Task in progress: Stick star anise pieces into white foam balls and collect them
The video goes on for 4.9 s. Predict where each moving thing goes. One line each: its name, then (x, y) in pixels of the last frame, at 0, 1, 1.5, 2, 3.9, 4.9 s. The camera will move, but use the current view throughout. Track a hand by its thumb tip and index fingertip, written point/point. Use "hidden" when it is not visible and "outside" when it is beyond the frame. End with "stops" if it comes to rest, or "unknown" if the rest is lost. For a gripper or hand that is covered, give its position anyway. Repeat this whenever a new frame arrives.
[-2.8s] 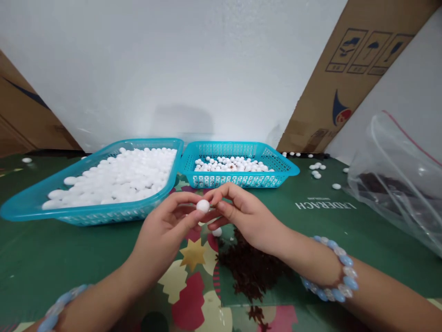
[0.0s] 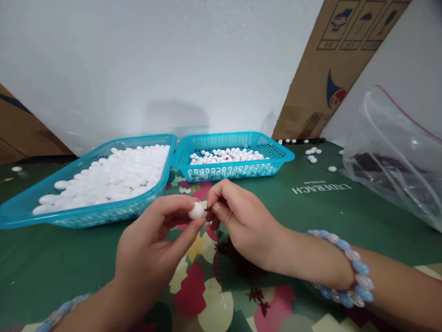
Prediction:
white foam ball: (197, 211) (197, 220) (190, 221) (191, 223) hidden (131, 195)
brown star anise piece: (208, 210) (213, 221) (207, 220) (206, 228) hidden hidden
left hand: (194, 217)/(197, 209) (198, 227)/(202, 225) (187, 231)/(192, 229) (186, 234)/(188, 228) unknown
right hand: (213, 205)/(213, 212) (217, 209)/(207, 218) (216, 208)/(201, 226) (204, 216)/(202, 228) (185, 222)/(215, 213) (198, 220)/(192, 213)

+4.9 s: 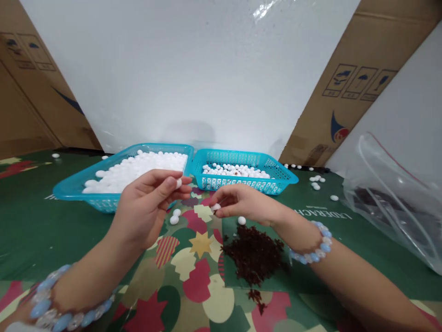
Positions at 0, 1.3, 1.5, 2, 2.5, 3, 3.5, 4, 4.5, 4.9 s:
white foam ball: (178, 183) (191, 230) (196, 244) (199, 220) (193, 209) (195, 207) (200, 209) (199, 216) (202, 217) (186, 204)
white foam ball: (215, 207) (214, 184) (214, 186) (233, 185) hidden hidden hidden hidden (226, 197) (232, 179)
left hand: (179, 176)/(182, 176) (191, 242)/(198, 223) (194, 250)/(209, 236) (184, 241)/(201, 209) (195, 216)/(193, 191) (199, 212)/(195, 203) (207, 216)/(204, 211) (203, 223)/(206, 218) (202, 224)/(209, 222) (192, 214)/(185, 203)
right hand: (213, 216)/(208, 210) (216, 188)/(204, 182) (216, 189)/(204, 182) (237, 197)/(227, 182) (205, 208)/(205, 217) (202, 207)/(208, 217) (205, 208)/(212, 218) (198, 209)/(213, 219) (195, 213)/(216, 201) (225, 194)/(235, 184)

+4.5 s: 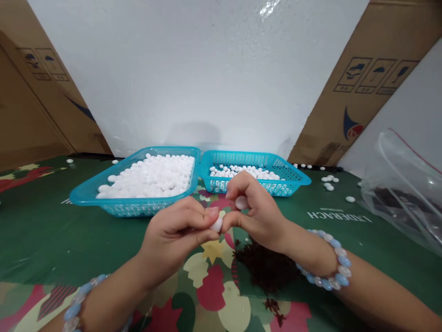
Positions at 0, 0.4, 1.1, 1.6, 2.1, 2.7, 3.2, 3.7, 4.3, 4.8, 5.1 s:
white foam ball: (217, 223) (200, 209) hidden hidden hidden hidden hidden (100, 104) (166, 137) (220, 161) (225, 161)
white foam ball: (242, 202) (247, 183) hidden hidden hidden hidden (170, 231) (97, 125) (165, 147) (215, 170) (219, 171)
white foam ball: (252, 223) (252, 223) (252, 223) (252, 223) (252, 223) (252, 223) (247, 197) (213, 199) (229, 183) (249, 163) (257, 163)
white foam ball: hidden hidden (184, 223) (184, 223) (184, 223) (186, 224) (184, 226) (99, 72) (161, 125) (218, 146) (226, 146)
white foam ball: hidden (187, 216) (187, 216) (187, 216) (187, 216) (187, 216) (187, 216) (187, 216) (188, 216) (234, 154) (233, 154)
left hand: (216, 230)/(225, 228) (206, 219)/(200, 209) (127, 158)/(147, 161) (182, 217)/(179, 220) (190, 224)/(185, 226) (188, 222)/(185, 228) (191, 225)/(195, 225) (54, 35)/(119, 53) (152, 115)/(166, 124) (215, 135)/(222, 151) (225, 144)/(231, 152)
right hand: (212, 220)/(231, 206) (239, 198)/(252, 188) (147, 201)/(142, 197) (281, 145)/(302, 131) (243, 213)/(241, 203) (257, 225)/(255, 226) (247, 210)/(244, 201) (202, 211)/(203, 207) (180, 225)/(183, 220) (227, 156)/(230, 152) (233, 151)/(227, 148)

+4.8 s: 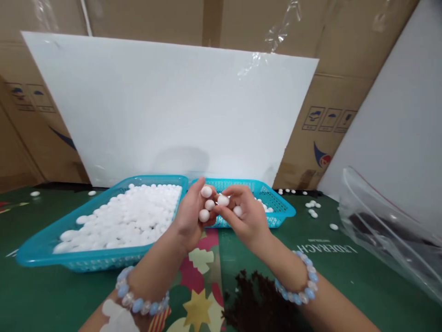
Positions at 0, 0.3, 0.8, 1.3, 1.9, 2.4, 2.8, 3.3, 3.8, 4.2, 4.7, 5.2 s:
white foam ball: (204, 216) (208, 218) (206, 213) (214, 221) hidden hidden hidden (210, 216) (209, 218) (210, 219) (211, 221) (206, 218)
white foam ball: (238, 211) (246, 210) (240, 199) (221, 204) (229, 198) (247, 187) (249, 184) (229, 196) (241, 196) (230, 206) (235, 196) (239, 194)
white foam ball: (207, 191) (214, 192) (209, 195) (211, 200) (211, 197) (213, 195) (208, 192) (201, 189) (210, 192) (214, 194) (212, 190) (216, 184)
white foam ball: (222, 200) (222, 200) (218, 201) (214, 210) (212, 208) (213, 207) (222, 212) (217, 207) (212, 202) (216, 206) hidden hidden
left hand: (204, 178)/(211, 195) (214, 188)/(220, 198) (213, 189)/(220, 193) (208, 187)/(216, 202) (207, 178)/(216, 201) (209, 174)/(216, 200) (232, 182)/(223, 212) (231, 183)/(214, 198) (210, 172)/(216, 197) (204, 178)/(218, 195) (209, 186)/(219, 193) (218, 182)/(225, 174)
right hand: (216, 202)/(218, 197) (221, 200)/(216, 192) (233, 205)/(236, 192) (223, 206)/(213, 202) (230, 199)/(229, 193) (241, 178)/(236, 192) (240, 175)/(237, 192) (229, 202)/(230, 194) (235, 207)/(238, 197) (215, 214)/(211, 203) (237, 197)/(228, 199) (236, 205)/(239, 190)

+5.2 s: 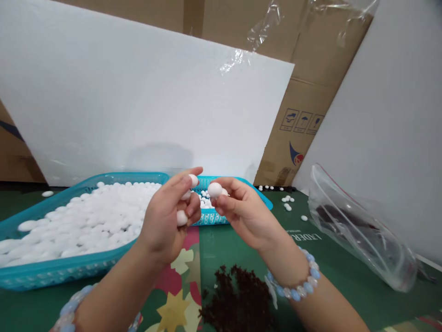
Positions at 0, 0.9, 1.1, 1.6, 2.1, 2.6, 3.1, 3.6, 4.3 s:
white foam ball: (181, 218) (182, 221) (184, 222) (190, 224) (195, 220) (200, 231) (190, 217) (192, 215) (195, 216)
white foam ball: (215, 190) (222, 185) (217, 189) (206, 198) (203, 196) (208, 217) (199, 201) (200, 200) (203, 201)
white foam ball: (192, 181) (192, 183) (193, 181) (195, 189) (197, 190) (199, 190) (201, 191) stops
left hand: (195, 179)/(203, 170) (191, 168)/(200, 181) (192, 171)/(197, 182) (195, 175)/(198, 193) (198, 179)/(201, 191) (204, 182)/(210, 198) (202, 182)/(203, 186) (196, 183)/(201, 188) (205, 187)/(204, 189)
right hand: (212, 201)/(215, 187) (223, 190)/(223, 177) (216, 199)/(218, 183) (211, 198)/(204, 199) (206, 200)/(210, 192) (209, 203)/(208, 204) (235, 207)/(223, 211) (244, 276)/(236, 280) (240, 266)/(241, 266)

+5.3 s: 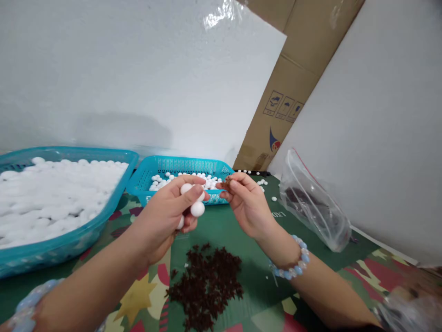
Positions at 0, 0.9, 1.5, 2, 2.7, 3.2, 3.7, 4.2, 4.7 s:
white foam ball: (180, 221) (186, 231) (184, 227) (184, 225) stops
white foam ball: (186, 190) (181, 191) (178, 191) (181, 193) (181, 191) (181, 191) (182, 193) (183, 194) (177, 191)
brown star anise piece: (227, 184) (210, 185) (202, 186) (199, 189) (211, 181) (211, 181) (205, 186) (203, 187) (208, 187)
left hand: (206, 183)/(204, 185) (199, 176)/(200, 191) (197, 181)/(196, 193) (199, 187)/(197, 192) (199, 185)/(199, 187) (199, 184)/(200, 188) (200, 185)/(201, 188) (201, 186)/(200, 190) (196, 181)/(195, 186)
right hand: (229, 181)/(232, 182) (216, 190)/(215, 193) (206, 190)/(198, 180) (200, 194)/(201, 186) (213, 177)/(217, 177) (211, 180)/(219, 179) (205, 191)/(208, 179) (205, 193)/(212, 186) (208, 192)/(217, 188)

